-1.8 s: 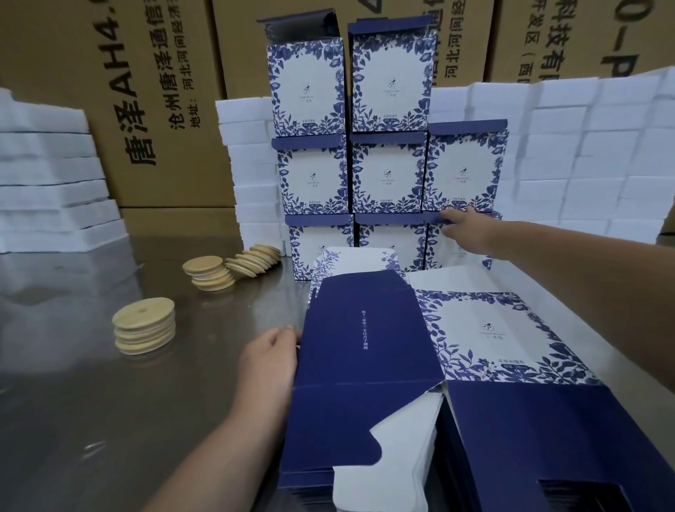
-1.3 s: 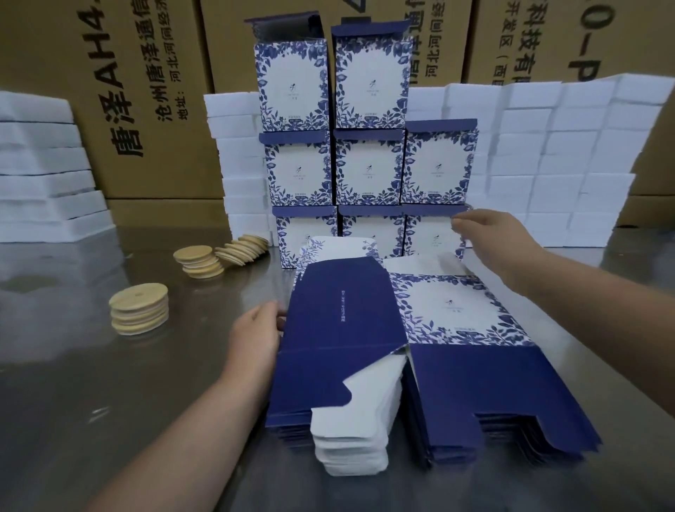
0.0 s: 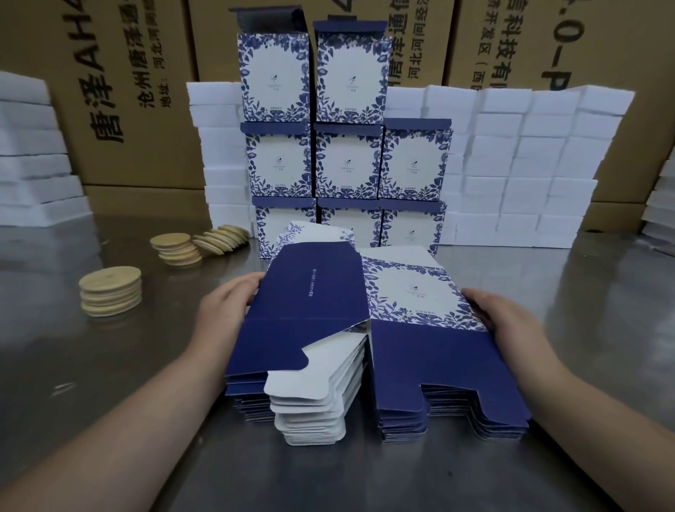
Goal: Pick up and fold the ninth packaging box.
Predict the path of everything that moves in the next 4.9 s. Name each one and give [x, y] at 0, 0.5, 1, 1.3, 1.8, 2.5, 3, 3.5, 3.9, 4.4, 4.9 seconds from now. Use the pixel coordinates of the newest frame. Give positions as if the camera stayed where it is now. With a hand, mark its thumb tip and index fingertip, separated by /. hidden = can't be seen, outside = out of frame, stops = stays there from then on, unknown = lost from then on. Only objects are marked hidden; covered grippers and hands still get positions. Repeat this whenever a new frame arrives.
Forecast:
blue and white floral packaging box: [367, 311] [367, 287] [375, 278] [374, 283] [378, 272] [384, 255] [383, 271] [404, 271] stops
left hand: [250, 276]/[265, 265] [254, 252]/[259, 241] [260, 241]/[293, 247] [257, 242]/[280, 262] [307, 261]/[301, 228] [339, 314]/[318, 218] [288, 252]/[310, 263] [323, 294]/[354, 237] [300, 283]/[332, 235] [324, 292]/[337, 223] [344, 297]/[342, 226]
right hand: [469, 293]/[449, 294] [487, 266]/[449, 253] [524, 281]/[455, 249] [460, 270]/[466, 238] [476, 270]/[477, 240] [446, 322]/[450, 227] [435, 325]/[484, 222] [466, 288]/[481, 254] [471, 297]/[482, 243] [479, 303]/[440, 259] [466, 313]/[434, 269]

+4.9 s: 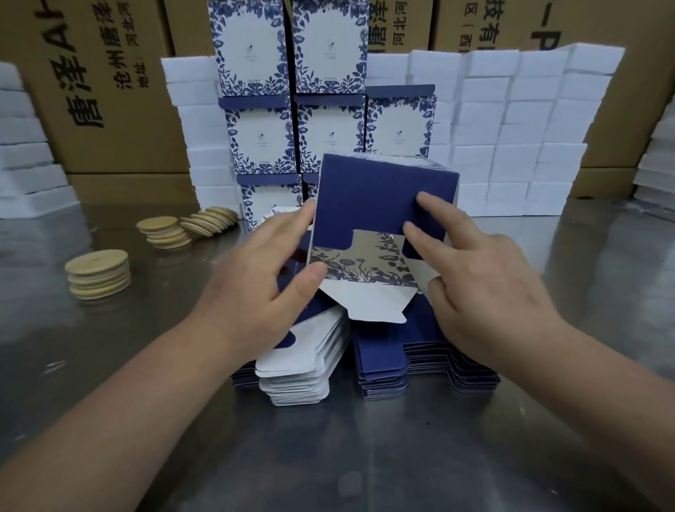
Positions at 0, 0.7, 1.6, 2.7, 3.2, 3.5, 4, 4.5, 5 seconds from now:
blue and white floral packaging box: [380, 230] [377, 230] [372, 230] [369, 240] [357, 241] [349, 237] [340, 216] [344, 228] [364, 233]
left hand: [318, 259]/[314, 190] [319, 260]/[324, 202] [326, 274]/[325, 259] [344, 274]/[339, 258] [337, 275]/[328, 193] [329, 266]/[292, 160] [328, 265]/[317, 203] [333, 272]/[349, 218] [320, 257]/[351, 203]
right hand: [443, 273]/[412, 233] [411, 309]/[406, 293] [361, 341]/[373, 272] [428, 254]/[416, 268] [418, 260]/[395, 253] [417, 278]/[380, 246] [422, 256]/[396, 209] [403, 274]/[403, 190] [395, 288]/[413, 191]

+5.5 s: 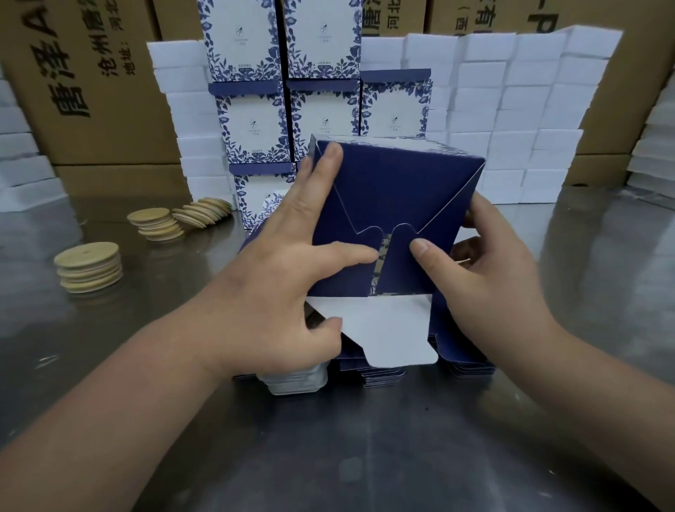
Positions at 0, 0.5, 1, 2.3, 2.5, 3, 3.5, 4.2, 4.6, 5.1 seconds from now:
blue and white floral packaging box: [388, 220] [387, 221] [371, 222] [371, 232] [373, 235] [371, 237] [371, 238] [370, 238] [372, 226] [390, 218]
left hand: [341, 317]/[388, 257] [344, 333]/[390, 233] [342, 247]/[324, 196] [343, 250]/[327, 209] [343, 251]/[323, 211] [352, 257]/[323, 226] [353, 260]/[319, 223] [354, 258]/[318, 230] [347, 239]/[331, 220] [347, 233]/[313, 182]
right hand: [414, 244]/[421, 199] [421, 238]/[444, 164] [413, 242]/[411, 187] [389, 256]/[417, 223] [391, 256]/[417, 218] [387, 256]/[417, 228] [386, 258]/[416, 230] [384, 259]/[414, 231] [399, 250]/[407, 199] [462, 215]/[433, 193]

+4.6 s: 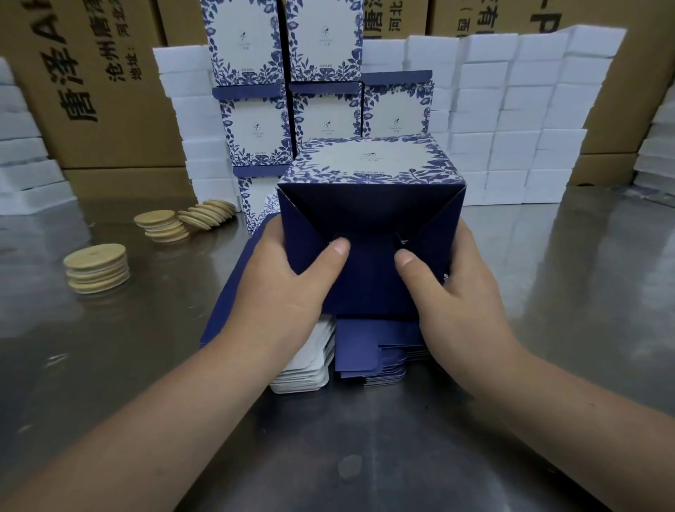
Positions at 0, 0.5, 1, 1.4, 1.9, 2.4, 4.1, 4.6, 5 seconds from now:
blue and white floral packaging box: [371, 227] [389, 219] [378, 218] [372, 200] [367, 199] [389, 202] hidden hidden hidden
left hand: [347, 240]/[332, 221] [346, 234]/[314, 184] [310, 216]/[318, 183] [241, 180]/[332, 195] [268, 171]/[341, 173] [306, 193]/[356, 204] unknown
right hand: [399, 251]/[405, 200] [460, 216]/[432, 194] [399, 254]/[405, 189] [425, 239]/[420, 177] [390, 261]/[408, 179] [396, 255]/[426, 204] unknown

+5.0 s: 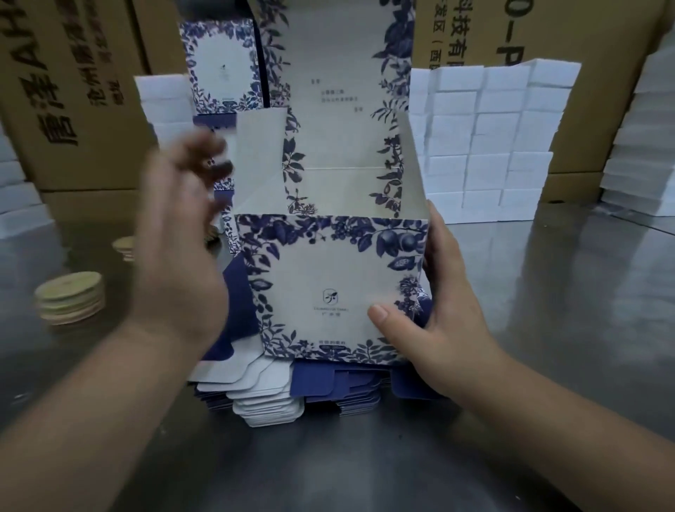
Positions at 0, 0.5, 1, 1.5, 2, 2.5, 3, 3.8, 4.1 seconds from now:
blue and white floral packaging box: hidden [325, 282] [328, 284] [324, 280] [323, 269] [309, 269] [303, 270] [305, 261] [276, 258]

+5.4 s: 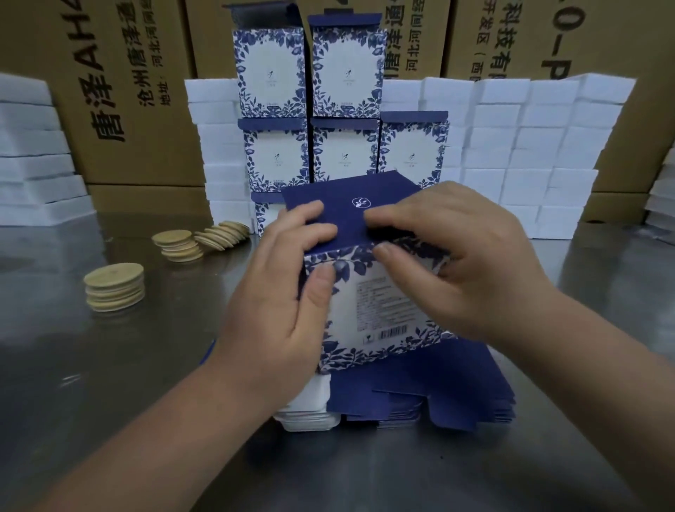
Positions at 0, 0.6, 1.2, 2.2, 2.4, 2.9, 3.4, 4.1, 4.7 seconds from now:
blue and white floral packaging box: [364, 269] [370, 274] [371, 276] [361, 263] [354, 258] [353, 256] [339, 266] [339, 264] [409, 199]
left hand: [330, 255]/[339, 219] [333, 243]/[340, 224] [364, 243]/[367, 215] [310, 240]/[314, 208] [317, 260]/[303, 210] [296, 252]/[278, 195] [264, 231]/[294, 234] [242, 237]/[270, 255] [214, 268]/[242, 283]
right hand: [378, 229]/[366, 209] [386, 243]/[394, 222] [372, 250]/[374, 218] [462, 174]/[436, 145] [428, 220]/[428, 198] [416, 237]/[392, 226] [425, 298]/[381, 249] [410, 325]/[382, 204] [463, 217]/[417, 182]

